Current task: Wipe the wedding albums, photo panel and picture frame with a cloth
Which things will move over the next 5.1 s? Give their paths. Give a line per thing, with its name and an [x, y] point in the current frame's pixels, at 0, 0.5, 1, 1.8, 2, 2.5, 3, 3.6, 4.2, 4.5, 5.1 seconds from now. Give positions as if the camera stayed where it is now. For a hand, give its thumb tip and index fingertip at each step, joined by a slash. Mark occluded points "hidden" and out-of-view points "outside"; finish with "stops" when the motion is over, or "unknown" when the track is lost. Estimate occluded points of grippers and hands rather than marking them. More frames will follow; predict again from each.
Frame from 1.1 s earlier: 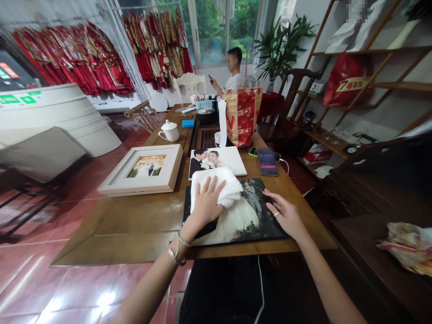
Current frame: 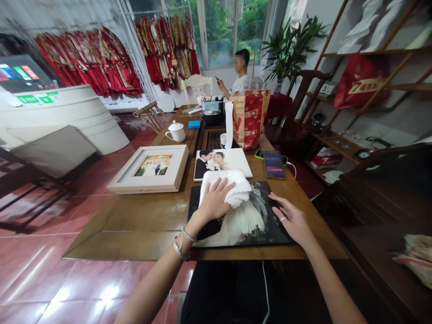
white cloth: [225, 189] [233, 253] [226, 197] [212, 244] [207, 201] [198, 213] [207, 214] [214, 222] [217, 191] [230, 211] [237, 200]
left hand: [225, 203]/[234, 184] [240, 292]/[246, 240] [229, 216]/[235, 190] [206, 276]/[227, 235] [202, 224]/[219, 197] [197, 236]/[211, 205] [204, 237]/[219, 207] [207, 254]/[227, 214] [220, 210]/[226, 186] [232, 235]/[240, 201] [241, 219]/[247, 193]

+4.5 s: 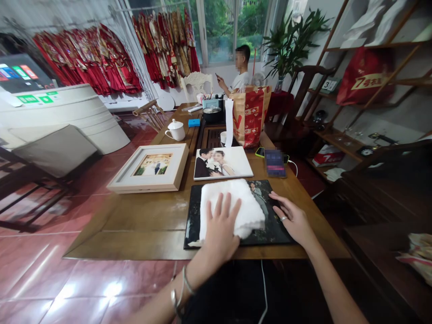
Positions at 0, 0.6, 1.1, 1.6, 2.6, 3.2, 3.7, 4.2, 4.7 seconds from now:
white cloth: [230, 210] [237, 198] [249, 223] [250, 200] [231, 216] [215, 206] [217, 217] [211, 201] [209, 212]
left hand: [233, 234]/[241, 200] [241, 218]/[247, 192] [257, 256]/[260, 216] [259, 221]/[259, 194] [233, 244]/[241, 208] [215, 230]/[226, 198] [209, 248]/[229, 210] [208, 227]/[224, 197] [203, 238]/[220, 205]

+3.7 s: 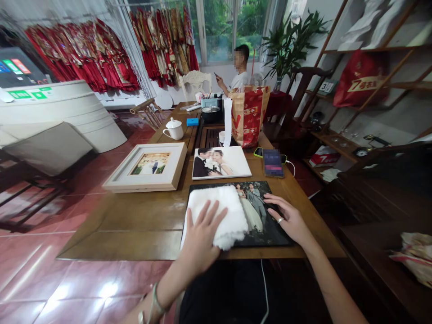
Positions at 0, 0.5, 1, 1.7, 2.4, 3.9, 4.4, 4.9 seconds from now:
white cloth: [215, 217] [209, 201] [207, 212] [203, 246] [198, 193] [205, 221] [200, 199] [215, 234]
left hand: [206, 248]/[227, 210] [205, 227]/[222, 196] [200, 238]/[218, 205] [185, 283]/[218, 233] [195, 211]/[208, 186] [203, 242]/[216, 212] [201, 215]/[209, 190] [214, 260]/[224, 220]

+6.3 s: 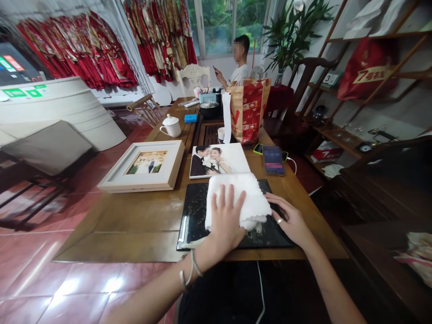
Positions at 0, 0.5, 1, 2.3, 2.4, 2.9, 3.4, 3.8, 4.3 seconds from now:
white cloth: [236, 200] [249, 235] [245, 199] [241, 249] [239, 233] [242, 183] [230, 239] [208, 189] [214, 256]
left hand: [245, 224]/[245, 192] [260, 274]/[259, 222] [252, 226]/[251, 191] [249, 292]/[255, 238] [240, 267]/[253, 226] [236, 197]/[255, 182] [225, 271]/[243, 229] [213, 202]/[217, 182] [208, 284]/[226, 236]

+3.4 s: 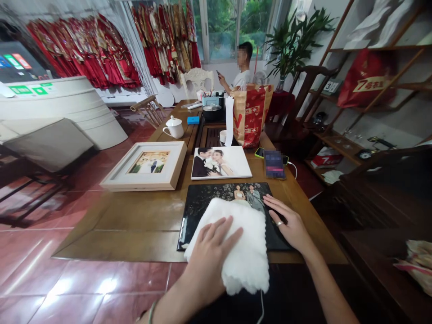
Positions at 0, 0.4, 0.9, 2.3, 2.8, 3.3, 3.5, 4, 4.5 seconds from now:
white cloth: [231, 241] [209, 190] [214, 258] [205, 194] [200, 227] [203, 204] [205, 193] [208, 245] [219, 196]
left hand: [225, 273]/[244, 232] [214, 204]/[219, 184] [207, 286]/[226, 238] [206, 211]/[214, 187] [204, 250]/[212, 215] [207, 221]/[214, 196] [203, 210]/[213, 185] [208, 274]/[219, 229] [225, 213]/[229, 187]

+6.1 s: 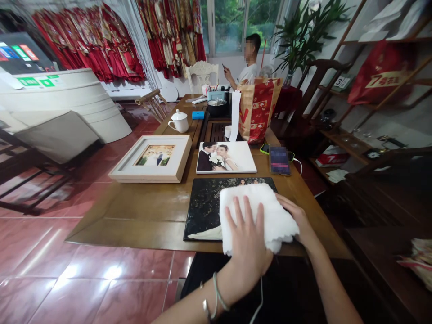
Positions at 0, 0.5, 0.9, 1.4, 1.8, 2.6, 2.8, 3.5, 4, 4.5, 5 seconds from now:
white cloth: [255, 217] [251, 238] [249, 180] [212, 184] [218, 241] [205, 199] [221, 241] [212, 199] [215, 206] [209, 212] [213, 189]
left hand: [273, 245]/[261, 203] [256, 275]/[265, 228] [239, 193]/[261, 181] [208, 204]/[224, 180] [214, 275]/[234, 229] [202, 221]/[222, 193] [221, 273]/[242, 230] [214, 220]/[228, 191] [212, 227]/[231, 197] [204, 243]/[227, 205] [215, 208]/[230, 183]

